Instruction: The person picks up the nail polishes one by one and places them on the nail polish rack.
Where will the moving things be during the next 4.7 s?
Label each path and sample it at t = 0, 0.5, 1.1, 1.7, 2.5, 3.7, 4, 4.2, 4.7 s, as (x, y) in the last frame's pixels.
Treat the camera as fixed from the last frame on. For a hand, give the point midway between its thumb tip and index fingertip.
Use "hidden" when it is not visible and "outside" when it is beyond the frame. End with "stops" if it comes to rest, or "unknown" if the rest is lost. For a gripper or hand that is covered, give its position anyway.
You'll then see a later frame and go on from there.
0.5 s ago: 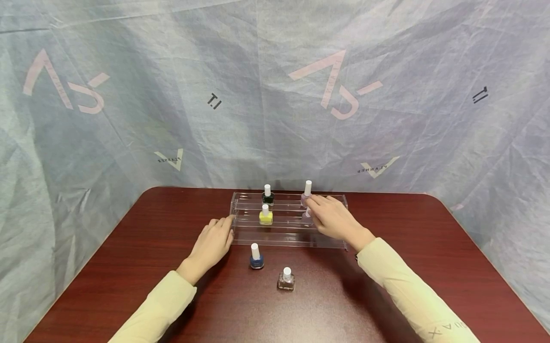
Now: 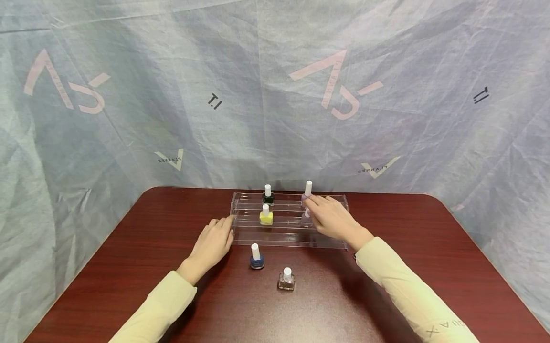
right hand: (307, 208) (306, 207) (308, 207) (311, 207) (305, 228) (294, 260) (291, 268) (289, 271) (285, 276)

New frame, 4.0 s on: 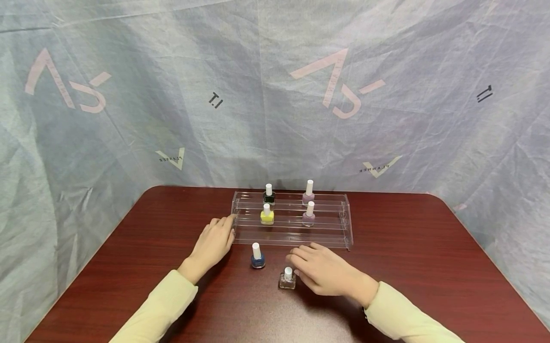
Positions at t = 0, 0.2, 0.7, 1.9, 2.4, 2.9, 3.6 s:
clear brownish nail polish bottle: (288, 279) (288, 279) (288, 279) (287, 280) (286, 272) (285, 259) (281, 248)
right hand: (292, 268) (290, 271) (286, 276) (288, 276) (286, 268) (287, 257) (281, 245)

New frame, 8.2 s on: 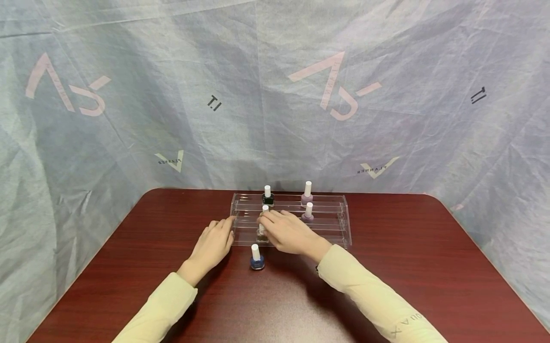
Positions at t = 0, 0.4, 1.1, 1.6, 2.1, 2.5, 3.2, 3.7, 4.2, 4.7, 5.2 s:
dark blue nail polish bottle: (256, 259) (256, 259) (256, 259) (256, 259) (256, 261) (257, 261) (259, 261) (265, 259) (276, 256) (290, 248) (300, 237)
right hand: (261, 228) (261, 233) (255, 246) (252, 252) (252, 254) (255, 255) (259, 253) (265, 253) (278, 250) (294, 242) (305, 231)

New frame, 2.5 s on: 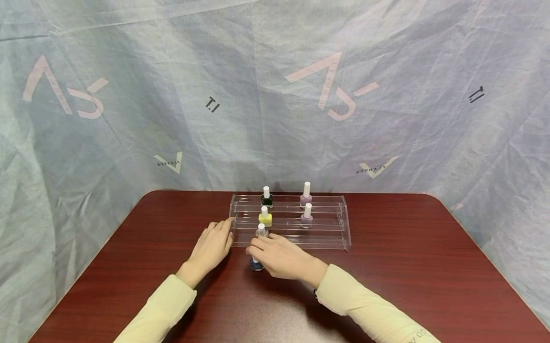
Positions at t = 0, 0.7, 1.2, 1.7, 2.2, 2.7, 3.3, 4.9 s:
dark blue nail polish bottle: (256, 262) (258, 262) (264, 260) (275, 257) (289, 249) (299, 237) (306, 231) (308, 234)
right hand: (254, 256) (258, 254) (264, 254) (277, 251) (292, 243) (303, 232) (308, 225) (309, 227)

